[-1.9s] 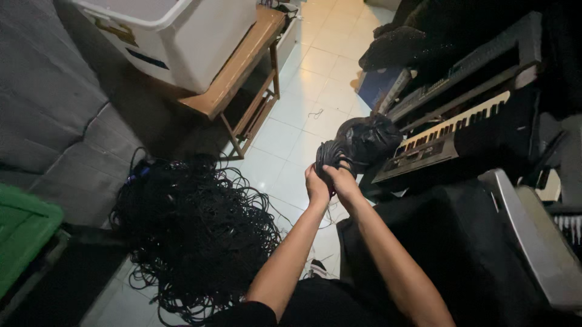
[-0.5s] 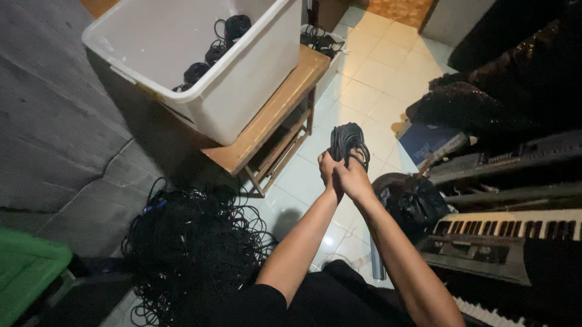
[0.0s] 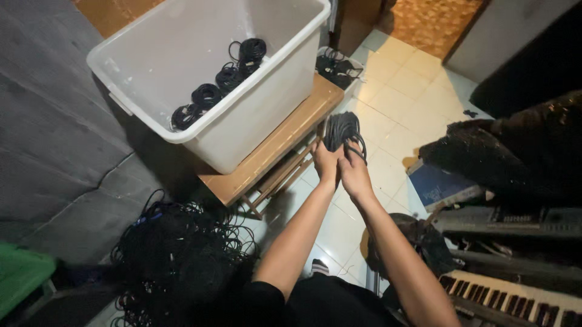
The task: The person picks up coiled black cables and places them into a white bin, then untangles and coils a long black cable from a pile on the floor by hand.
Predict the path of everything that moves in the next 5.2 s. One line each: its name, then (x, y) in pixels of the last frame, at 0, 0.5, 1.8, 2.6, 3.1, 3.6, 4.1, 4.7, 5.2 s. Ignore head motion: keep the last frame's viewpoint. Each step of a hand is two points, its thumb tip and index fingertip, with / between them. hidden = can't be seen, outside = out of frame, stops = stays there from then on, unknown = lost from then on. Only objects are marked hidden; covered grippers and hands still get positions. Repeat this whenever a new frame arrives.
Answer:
tightly coiled black cable: (343, 134) (306, 70) outside (259, 41) (265, 63) (266, 65) (252, 47) (251, 48) (242, 39)
left hand: (344, 142)/(326, 135) (308, 79)/(296, 78) outside (258, 37)/(261, 43) (265, 58)/(267, 63) (268, 61)/(262, 70) (251, 38)/(245, 53) (255, 47)/(241, 60) (238, 35)/(237, 43)
right hand: (343, 158)/(346, 140) (324, 91)/(315, 89) outside (266, 35)/(270, 37) (272, 59)/(269, 56) (271, 62)/(275, 60) (254, 37)/(260, 33) (252, 35)/(263, 30) (239, 25)/(246, 28)

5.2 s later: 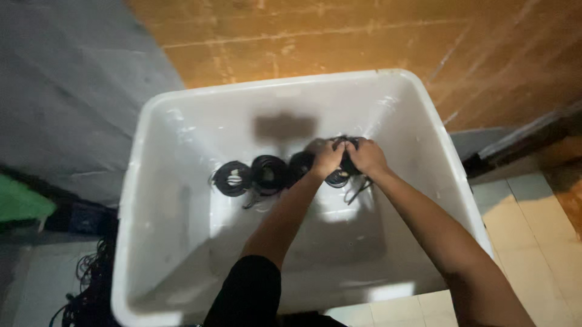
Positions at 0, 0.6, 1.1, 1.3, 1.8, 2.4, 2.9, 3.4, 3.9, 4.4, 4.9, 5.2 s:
tightly coiled black cable: (346, 149) (355, 161) (355, 161) (355, 161) hidden hidden hidden hidden hidden hidden hidden hidden
left hand: (344, 143)/(339, 143) (270, 145)/(270, 142) (107, 230)/(107, 217) (8, 309)/(9, 294) outside outside outside outside outside outside outside outside
right hand: (349, 143)/(358, 145) (271, 147)/(271, 153) (117, 222)/(117, 223) (22, 295)/(25, 293) outside outside outside outside outside outside outside outside

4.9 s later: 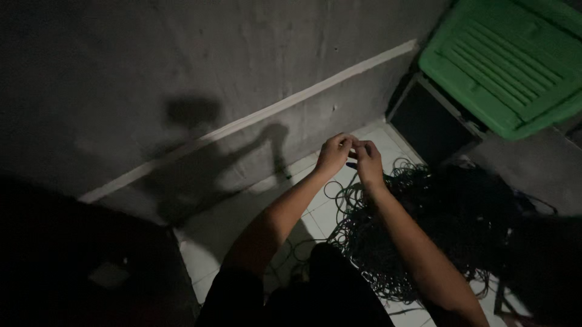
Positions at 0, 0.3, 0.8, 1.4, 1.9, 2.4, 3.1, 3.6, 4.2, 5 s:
left hand: (349, 140)/(355, 143) (365, 129)/(371, 131) (412, 96)/(416, 100) (461, 83)/(461, 91) (466, 96)/(466, 105) (452, 132)/(452, 138) (432, 157)/(432, 161) (411, 192)/(410, 194) (411, 211)/(415, 212) (398, 210)/(405, 210)
right hand: (357, 144)/(352, 142) (372, 135)/(369, 134) (418, 103)/(413, 101) (462, 90)/(458, 90) (462, 99)/(460, 101) (456, 150)/(458, 155) (433, 185)/(433, 190) (411, 209)/(414, 212) (410, 217)/(416, 217) (402, 214)/(413, 216)

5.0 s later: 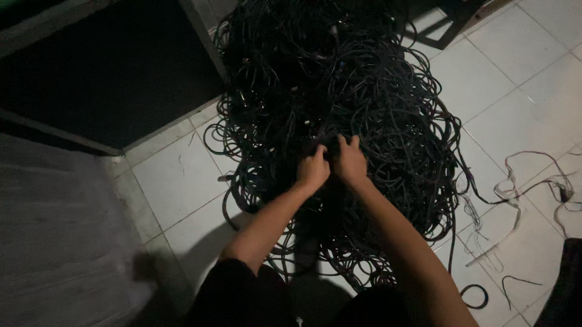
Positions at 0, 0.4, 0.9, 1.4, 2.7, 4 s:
loosely coiled black cable with plugs: hidden (324, 161) (323, 134) (408, 22) hidden hidden
left hand: (324, 161)/(324, 149) (320, 174)/(319, 159) (309, 143)/(305, 117) (353, 63)/(347, 13) unknown
right hand: (336, 157)/(341, 137) (331, 158)/(332, 148) (338, 143)/(337, 127) (455, 64)/outside unknown

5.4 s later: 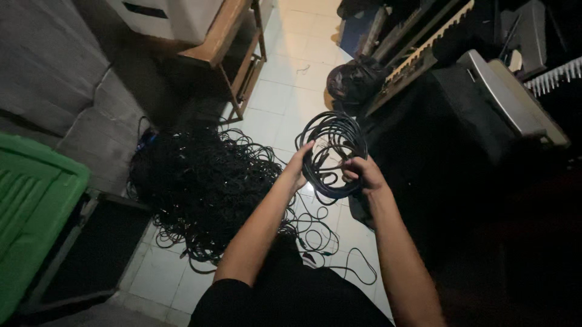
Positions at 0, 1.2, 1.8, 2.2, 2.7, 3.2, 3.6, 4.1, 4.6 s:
loosely coiled black cable with plugs: (332, 154) (321, 58) (304, 6) outside outside outside outside outside outside
left hand: (313, 141)/(325, 145) (300, 51)/(308, 55) outside/(290, 2) outside outside outside outside outside outside
right hand: (350, 162)/(345, 160) (336, 52)/(333, 48) outside outside outside outside outside outside outside

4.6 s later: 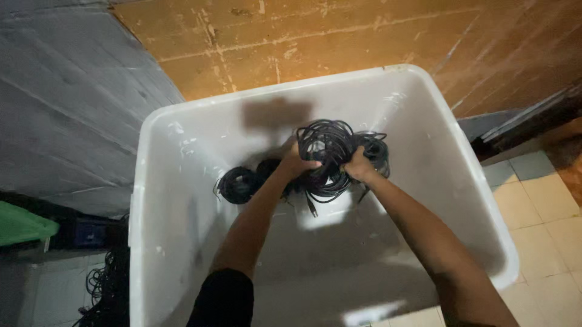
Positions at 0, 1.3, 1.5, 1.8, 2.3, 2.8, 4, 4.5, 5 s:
loosely coiled black cable with plugs: (326, 160) (319, 168) (317, 169) (315, 172) (315, 172) (315, 172) hidden hidden hidden
left hand: (318, 166)/(307, 137) (302, 180)/(294, 155) (303, 182)/(298, 161) (303, 185)/(299, 172) (218, 215)/(211, 201) outside outside outside outside
right hand: (341, 166)/(361, 150) (339, 176)/(338, 161) (334, 178)/(334, 168) (305, 183)/(307, 172) (204, 234)/(204, 213) outside outside outside outside

